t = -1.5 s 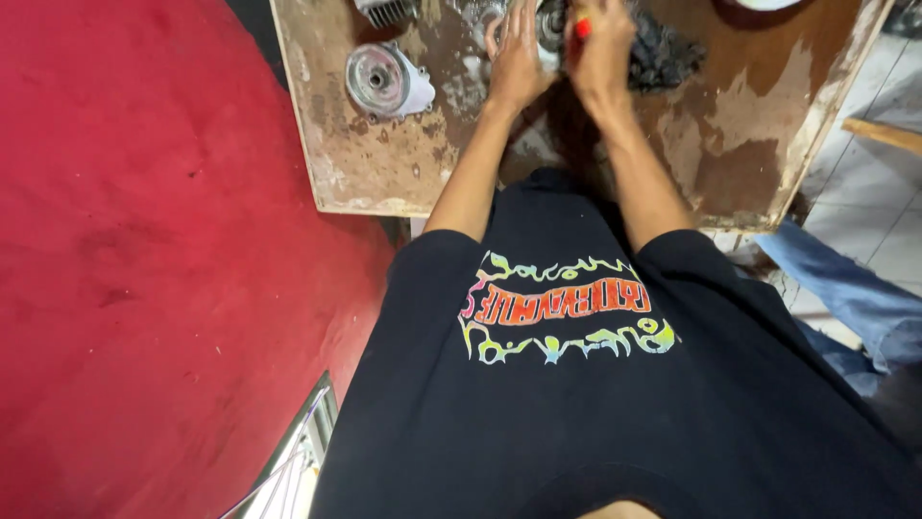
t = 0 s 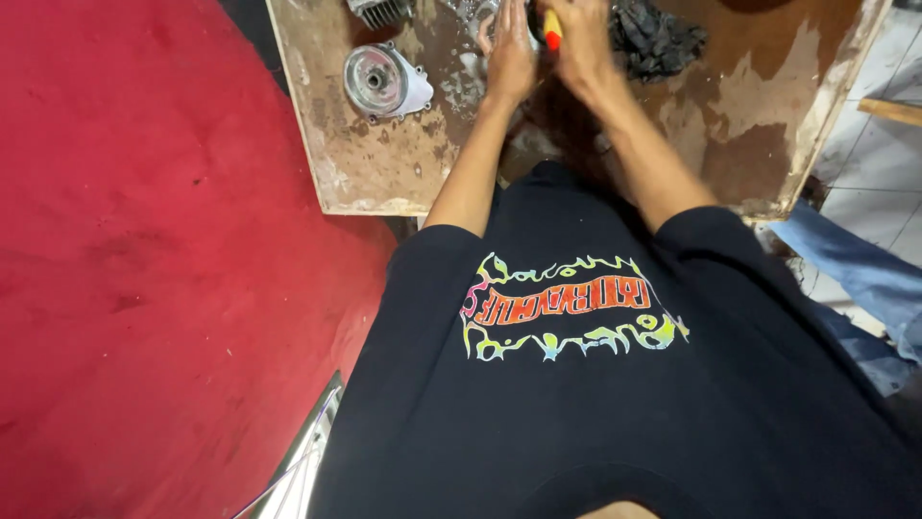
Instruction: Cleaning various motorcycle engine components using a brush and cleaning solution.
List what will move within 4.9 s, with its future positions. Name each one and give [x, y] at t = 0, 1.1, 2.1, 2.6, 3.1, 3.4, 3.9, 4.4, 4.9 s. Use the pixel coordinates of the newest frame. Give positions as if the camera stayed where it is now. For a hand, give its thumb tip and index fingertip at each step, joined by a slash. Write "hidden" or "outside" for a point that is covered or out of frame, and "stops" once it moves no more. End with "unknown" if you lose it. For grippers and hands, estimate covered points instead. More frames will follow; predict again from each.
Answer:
paintbrush with red-tipped yellow handle: [552, 24] [536, 36] [516, 34] [513, 27] [567, 2] outside [599, 20] [620, 28] [663, 33]
silver cylinder head with slot: [521, 23] [510, 21] outside outside [536, 24] [543, 14] [543, 19] [539, 25] [515, 23]
left hand: [526, 38]/outside [516, 44]/outside [561, 88]/[553, 51] [559, 71]/[549, 41] [551, 88]/[551, 32] [556, 95]/[554, 36] [546, 71]/[555, 32] [550, 65]/[546, 52] [523, 24]/[509, 23]
right hand: [539, 15]/[536, 13] [531, 11]/[527, 10] [521, 37]/[504, 28] outside unknown

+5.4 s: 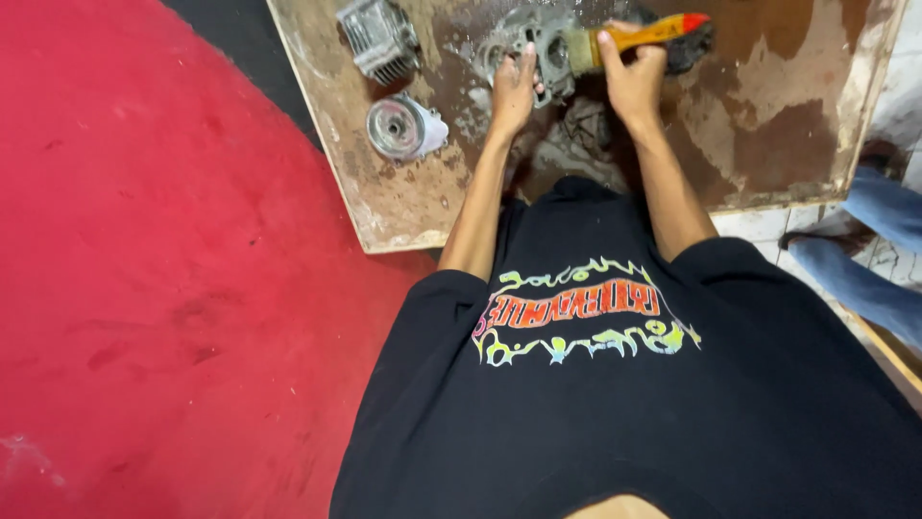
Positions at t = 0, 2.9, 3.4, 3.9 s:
paintbrush with red-tipped yellow handle: [634, 37] hidden [488, 20] [532, 1]
silver cylinder head with slot: [533, 58] [511, 34] [524, 20] [513, 26]
left hand: [529, 43]/[532, 70] [491, 39]/[506, 51] [499, 41]/[511, 55] [485, 35]/[505, 64]

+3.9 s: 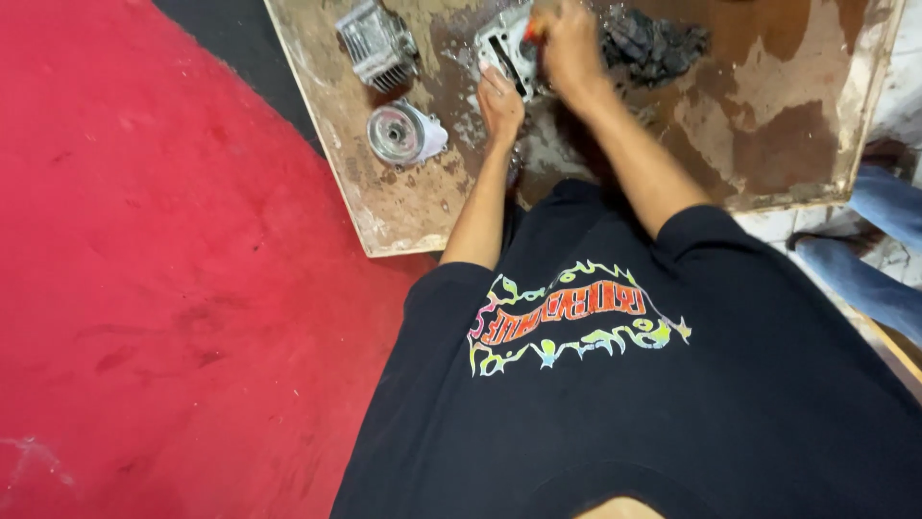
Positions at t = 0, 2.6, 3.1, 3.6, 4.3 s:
paintbrush with red-tipped yellow handle: [534, 30] hidden [520, 87] [575, 27] [540, 71]
left hand: [488, 62]/[508, 88] [487, 71]/[473, 63] [515, 89]/[512, 76] [518, 97]/[511, 81] [518, 98]/[515, 92]

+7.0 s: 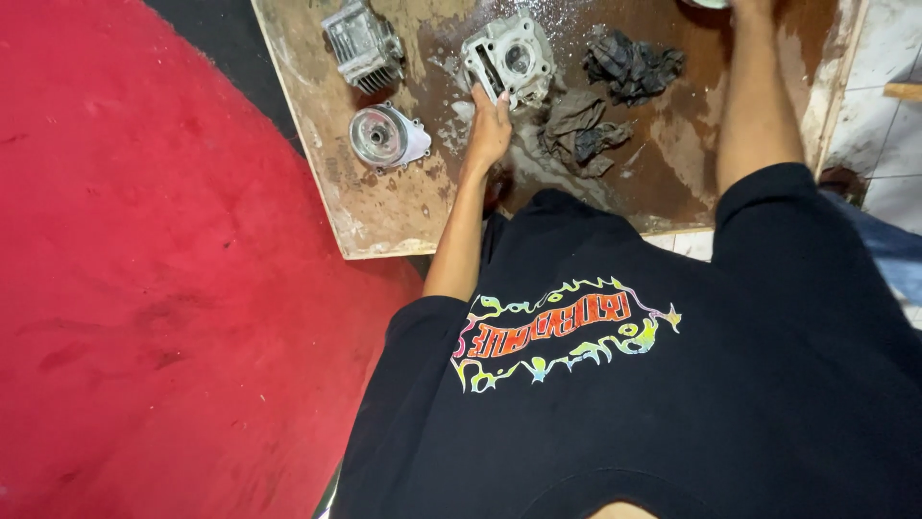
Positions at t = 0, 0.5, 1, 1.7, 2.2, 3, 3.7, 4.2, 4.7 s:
paintbrush with red-tipped yellow handle: hidden hidden outside outside outside [485, 66] [486, 37] [543, 48] [595, 52]
silver cylinder head with slot: [509, 62] [504, 58] [496, 56] [496, 56] [498, 57] [501, 39] [495, 58] [511, 44] [526, 52]
left hand: [504, 91]/[485, 77] [499, 87]/[472, 74] [490, 84]/[465, 71] [508, 81]/[461, 74] [516, 78]/[473, 78] [509, 84]/[488, 74] [501, 82]/[479, 62] [521, 90]/[486, 67] [525, 101]/[498, 60]

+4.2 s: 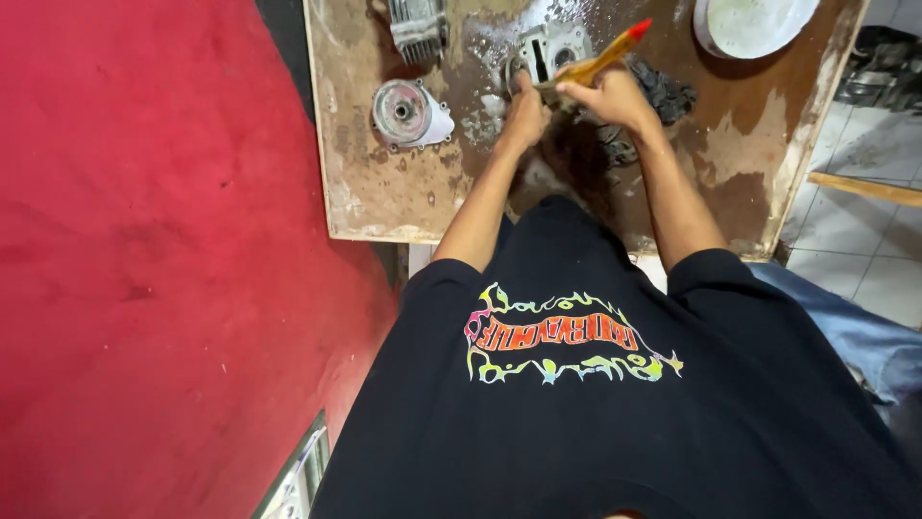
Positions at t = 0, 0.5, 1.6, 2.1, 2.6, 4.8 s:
paintbrush with red-tipped yellow handle: [588, 66] [631, 84] hidden [579, 62] [631, 103] [606, 61]
silver cylinder head with slot: [549, 56] [561, 67] [570, 83] [567, 79] [570, 83] [557, 72]
left hand: [548, 102]/[519, 71] [548, 114]/[533, 68] [564, 129]/[555, 40] [566, 111]/[540, 45] [579, 107]/[536, 46] [563, 104]/[535, 87]
right hand: [563, 88]/[559, 76] [603, 82]/[607, 78] unknown

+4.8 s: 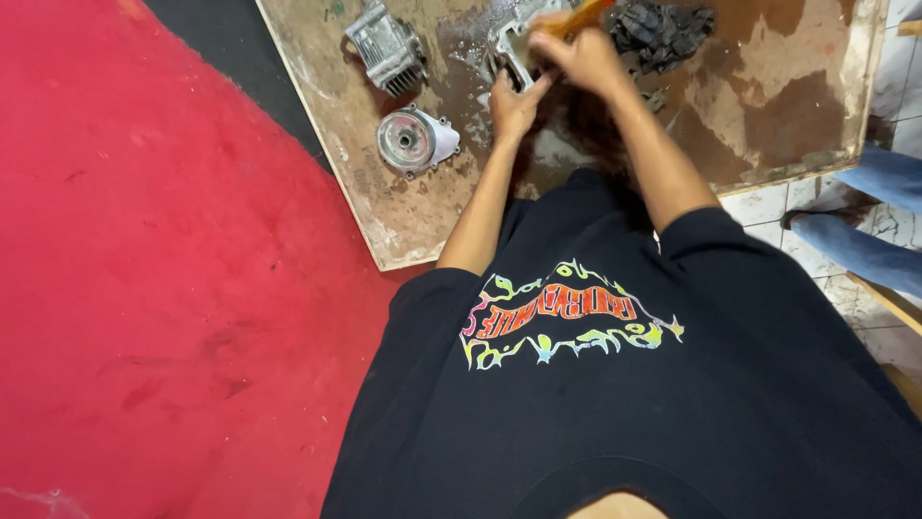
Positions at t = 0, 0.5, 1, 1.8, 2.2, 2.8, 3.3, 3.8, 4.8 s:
paintbrush with red-tipped yellow handle: [566, 24] [484, 47] [541, 8] [541, 20] outside outside outside [550, 17] [524, 55]
silver cylinder head with slot: [530, 49] [539, 35] [525, 44] [522, 47] [530, 51] [528, 45] [521, 44] [516, 34] [503, 51]
left hand: [545, 79]/[515, 72] [532, 71]/[515, 45] [546, 76]/[531, 65] [540, 76]/[531, 64] [551, 73]/[536, 69] [550, 69]/[534, 66] [543, 72]/[528, 64] [537, 70]/[522, 55] [518, 78]/[505, 65]
right hand: [540, 41]/[536, 25] [482, 45]/[476, 30] outside [535, 19]/[536, 18] outside outside [527, 7]/outside [523, 44]/[521, 30] [508, 65]/[506, 54]

